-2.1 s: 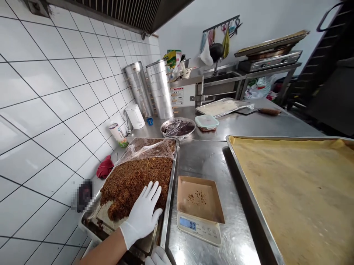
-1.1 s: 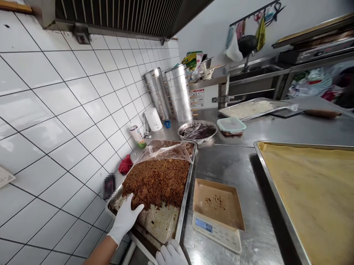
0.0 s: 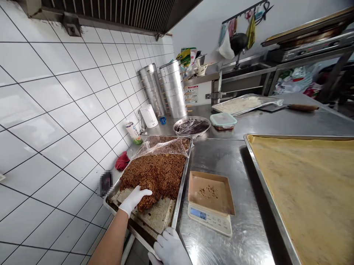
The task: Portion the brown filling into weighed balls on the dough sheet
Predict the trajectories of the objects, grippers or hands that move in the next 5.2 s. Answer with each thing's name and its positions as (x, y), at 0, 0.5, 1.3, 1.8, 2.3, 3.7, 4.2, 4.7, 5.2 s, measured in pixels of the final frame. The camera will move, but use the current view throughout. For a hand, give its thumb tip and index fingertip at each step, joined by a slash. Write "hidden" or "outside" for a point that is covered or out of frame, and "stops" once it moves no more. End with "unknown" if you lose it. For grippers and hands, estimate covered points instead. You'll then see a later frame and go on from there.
large lump of brown filling: (143, 195) (146, 198) (154, 219) (142, 203) (154, 198) (161, 220) (147, 194) (149, 196) (150, 193)
right hand: (149, 252)/(158, 252) (147, 251)/(157, 251) (148, 251)/(152, 253) (158, 179)/(147, 178) (142, 187)/(145, 178) (164, 174)/(146, 175) (161, 182)/(147, 179) (162, 184)/(151, 179) (156, 184)/(154, 176)

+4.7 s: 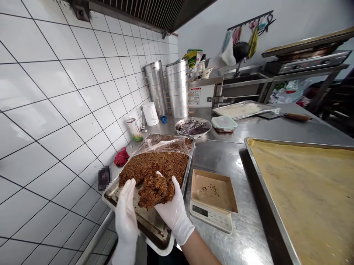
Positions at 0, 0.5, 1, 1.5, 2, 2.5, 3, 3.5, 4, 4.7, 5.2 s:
large lump of brown filling: (157, 191) (158, 188) (148, 194) (151, 193) (151, 193) (145, 196) (154, 191) (147, 199) (149, 199) (152, 203) (148, 198)
left hand: (124, 195)/(131, 180) (153, 182)/(154, 170) (149, 185)/(147, 181) (153, 189)/(150, 187) (154, 191)/(151, 179) (140, 181)/(137, 179) (147, 186)/(144, 176) (145, 195)/(140, 177) (140, 183)/(139, 184) (159, 208)/(145, 183) (148, 188)/(145, 187)
right hand: (170, 179)/(158, 174) (164, 180)/(161, 172) (155, 182)/(154, 179) (155, 181)/(149, 180) (157, 181)/(154, 180) (155, 182)/(151, 177) (152, 185)/(152, 182) (155, 181)/(147, 179) (152, 187)/(152, 173) (157, 186)/(149, 184) (159, 191)/(154, 185)

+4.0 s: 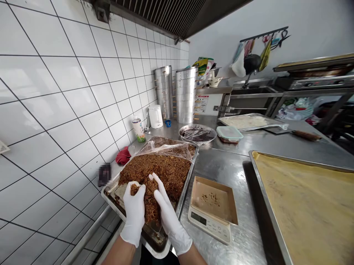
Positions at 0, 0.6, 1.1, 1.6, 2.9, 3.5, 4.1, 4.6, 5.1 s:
large lump of brown filling: (150, 199) (152, 204) (148, 198) (179, 240) hidden hidden hidden hidden hidden
left hand: (142, 183)/(140, 184) (158, 210)/(147, 184) (149, 189)/(146, 188) (182, 233)/(187, 221) outside unknown
right hand: (155, 188)/(155, 175) (159, 188)/(150, 185) (161, 193)/(155, 187) unknown

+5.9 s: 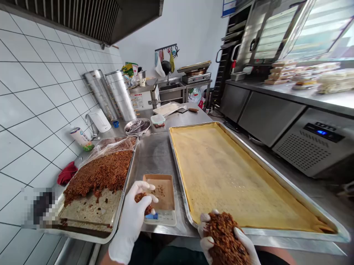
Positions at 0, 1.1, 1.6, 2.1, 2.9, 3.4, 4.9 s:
large lump of brown filling: (227, 239) (216, 245) (218, 249) (220, 253) (220, 258) (216, 253) (225, 251)
small ball of brown filling: (143, 202) (152, 186) (152, 186) (156, 190) (156, 190) (159, 192) (157, 194)
left hand: (149, 195)/(149, 191) (199, 254)/(201, 228) (160, 199)/(164, 193) (154, 190)/(156, 189) (150, 189)/(153, 191) (205, 241)/(213, 234) (155, 187)/(158, 189)
right hand: (230, 225)/(217, 211) (221, 227)/(209, 215) (226, 231)/(210, 217) (230, 233)/(213, 220) (230, 237)/(213, 223) (217, 229)/(206, 215) (232, 230)/(218, 214)

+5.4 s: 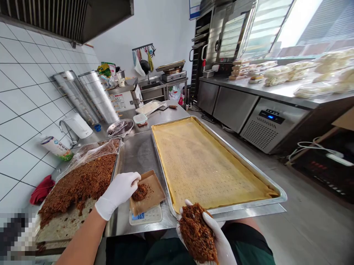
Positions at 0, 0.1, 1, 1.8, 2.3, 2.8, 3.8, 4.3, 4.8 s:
large lump of brown filling: (197, 233) (196, 232) (195, 227) (192, 229) (193, 228) (205, 230) (234, 232) (249, 228) (252, 230)
small ball of brown filling: (140, 192) (142, 191) (139, 192) (136, 183) (138, 197) (158, 190) (188, 185) (191, 183) (188, 183)
left hand: (135, 182)/(141, 183) (142, 187)/(149, 185) (134, 184)/(142, 177) (138, 184)/(144, 177) (140, 186)/(138, 187) (160, 171)/(163, 182) (193, 170)/(198, 173) (197, 172)/(193, 175) (189, 167)/(193, 170)
right hand: (201, 211)/(192, 201) (198, 211)/(190, 201) (199, 208)/(191, 197) (195, 208)/(187, 198) (196, 208)/(188, 199) (210, 210)/(200, 200) (240, 212)/(226, 201) (254, 209)/(241, 198) (258, 212)/(244, 201)

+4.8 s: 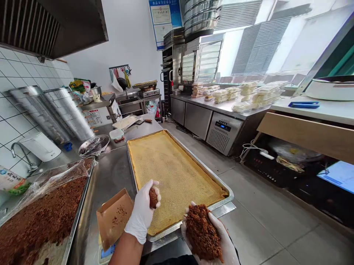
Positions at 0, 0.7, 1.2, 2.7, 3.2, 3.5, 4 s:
large lump of brown filling: (203, 232) (207, 231) (209, 232) (191, 224) (165, 222) (170, 235) (149, 244)
small ball of brown filling: (153, 197) (156, 201) (150, 196) (161, 194) stops
brown paper tray: (116, 217) (116, 217) (116, 217) (110, 215) (105, 228) stops
left hand: (153, 181)/(157, 184) (159, 190)/(160, 189) (150, 184)/(155, 186) (110, 239)/(119, 222) (103, 188)/(119, 175) (155, 243)/(159, 214) (147, 234)/(142, 214)
right hand: (205, 214)/(198, 206) (208, 212)/(202, 204) (211, 213)/(205, 204) (191, 206)/(183, 197) (169, 203)/(161, 195) (176, 205)/(166, 198) (160, 220)/(144, 211)

